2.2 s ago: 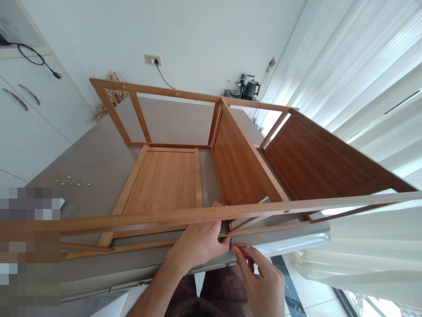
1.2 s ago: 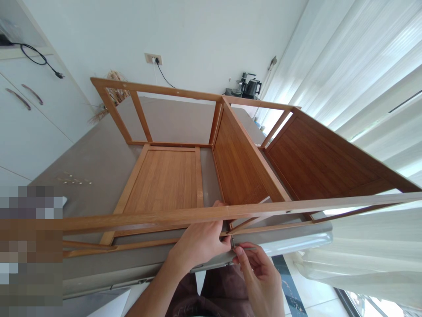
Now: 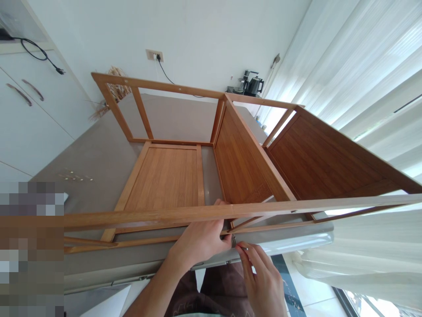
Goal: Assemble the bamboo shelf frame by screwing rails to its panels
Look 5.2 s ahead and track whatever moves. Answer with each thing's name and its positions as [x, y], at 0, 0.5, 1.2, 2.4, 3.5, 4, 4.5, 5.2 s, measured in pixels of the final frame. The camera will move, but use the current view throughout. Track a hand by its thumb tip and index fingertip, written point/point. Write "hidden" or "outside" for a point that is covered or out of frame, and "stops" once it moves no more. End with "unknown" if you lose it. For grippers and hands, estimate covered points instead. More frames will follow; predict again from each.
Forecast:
left hand: [227, 233]/[231, 218] [228, 233]/[232, 217] [228, 233]/[232, 218] [226, 233]/[231, 216] [227, 232]/[232, 217] [227, 233]/[231, 218] [225, 234]/[231, 219] [226, 234]/[222, 234]
right hand: [243, 254]/[235, 249] [241, 251]/[233, 246] [242, 250]/[235, 249] [244, 248]/[238, 260] [241, 252]/[238, 257] [239, 252]/[240, 263] [240, 254]/[239, 266] [241, 242]/[235, 255]

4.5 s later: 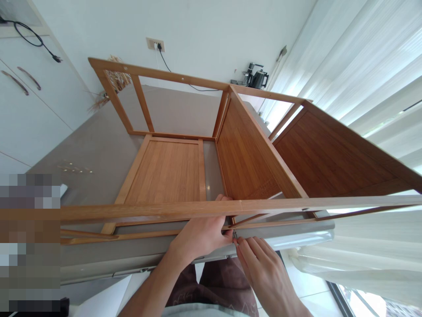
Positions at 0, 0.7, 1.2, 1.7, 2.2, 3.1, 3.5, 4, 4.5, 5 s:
left hand: [226, 229]/[233, 214] [228, 230]/[223, 229] [229, 231]/[223, 229] [229, 230]/[223, 229] [228, 229]/[223, 228] [228, 228]/[229, 219] [229, 229]/[226, 224] [228, 230]/[225, 227] [227, 229]/[225, 227] [228, 228]/[231, 218]
right hand: [241, 249]/[240, 261] [243, 238]/[236, 250] [245, 245]/[240, 255] [243, 248]/[241, 251] [240, 248]/[238, 254] [241, 249]/[239, 258] [244, 246]/[243, 255] [242, 241]/[239, 253] [242, 238]/[235, 246] [242, 238]/[236, 245]

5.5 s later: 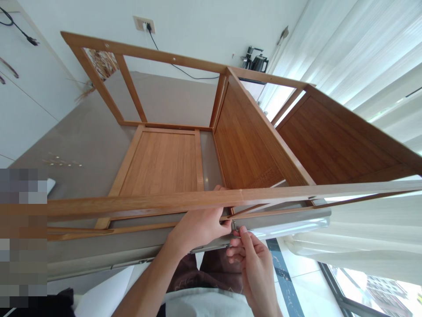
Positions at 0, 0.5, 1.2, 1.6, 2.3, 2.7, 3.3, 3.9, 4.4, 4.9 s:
small metal hex key: [237, 231] [236, 231] [241, 230] [242, 230] [241, 242] [236, 231] stops
left hand: [226, 218]/[230, 209] [226, 218]/[228, 209] [227, 219]/[223, 220] [226, 219]/[226, 213] [226, 219]/[223, 216] [227, 219]/[224, 217] [227, 219]/[222, 220] stops
right hand: [242, 228]/[235, 237] [244, 228]/[234, 242] [241, 237]/[237, 237] [240, 236]/[237, 238] [237, 237]/[234, 241] [239, 238]/[235, 241] [241, 227]/[234, 235] [240, 229]/[235, 233] [236, 231]/[234, 237] [239, 232]/[237, 240]

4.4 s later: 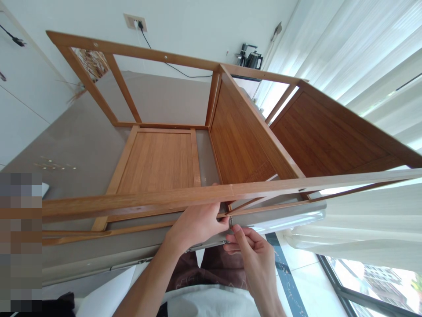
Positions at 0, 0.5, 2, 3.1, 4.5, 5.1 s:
right hand: [234, 228]/[232, 233] [236, 228]/[235, 236] [238, 233]/[234, 231] [236, 225]/[236, 240] [239, 238]/[233, 231] [240, 241]/[231, 231]

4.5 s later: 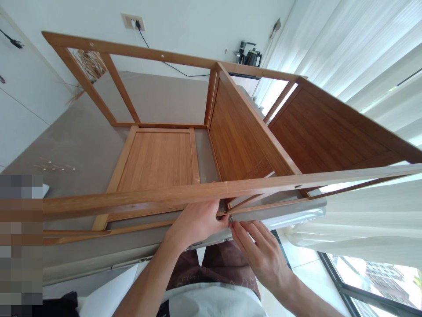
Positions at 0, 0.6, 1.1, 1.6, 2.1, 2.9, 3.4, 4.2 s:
small metal hex key: [232, 225] [232, 223] [232, 223] [233, 222] [236, 222] [241, 222] [238, 227] [239, 221]
right hand: [239, 235]/[232, 229] [240, 238]/[230, 229] [240, 238]/[230, 228] [242, 238]/[231, 227] [236, 227]/[232, 223] [245, 228]/[241, 226] [243, 232]/[237, 228] [241, 225]/[238, 225]

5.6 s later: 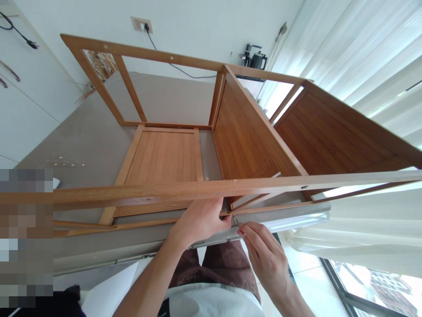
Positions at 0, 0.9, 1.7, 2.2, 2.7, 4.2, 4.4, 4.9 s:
small metal hex key: [240, 226] [236, 224] [234, 220] [234, 223] [234, 222] [241, 221] stops
left hand: [227, 214]/[227, 206] [227, 215]/[225, 211] [226, 214]/[230, 201] [226, 213]/[231, 199] [226, 213]/[231, 197] [227, 215]/[231, 200] [228, 215]/[231, 200] [227, 216]/[229, 203]
right hand: [246, 238]/[238, 232] [241, 231]/[234, 228] [243, 238]/[232, 227] [244, 239]/[232, 228] [242, 237]/[231, 227] [245, 226]/[240, 225] stops

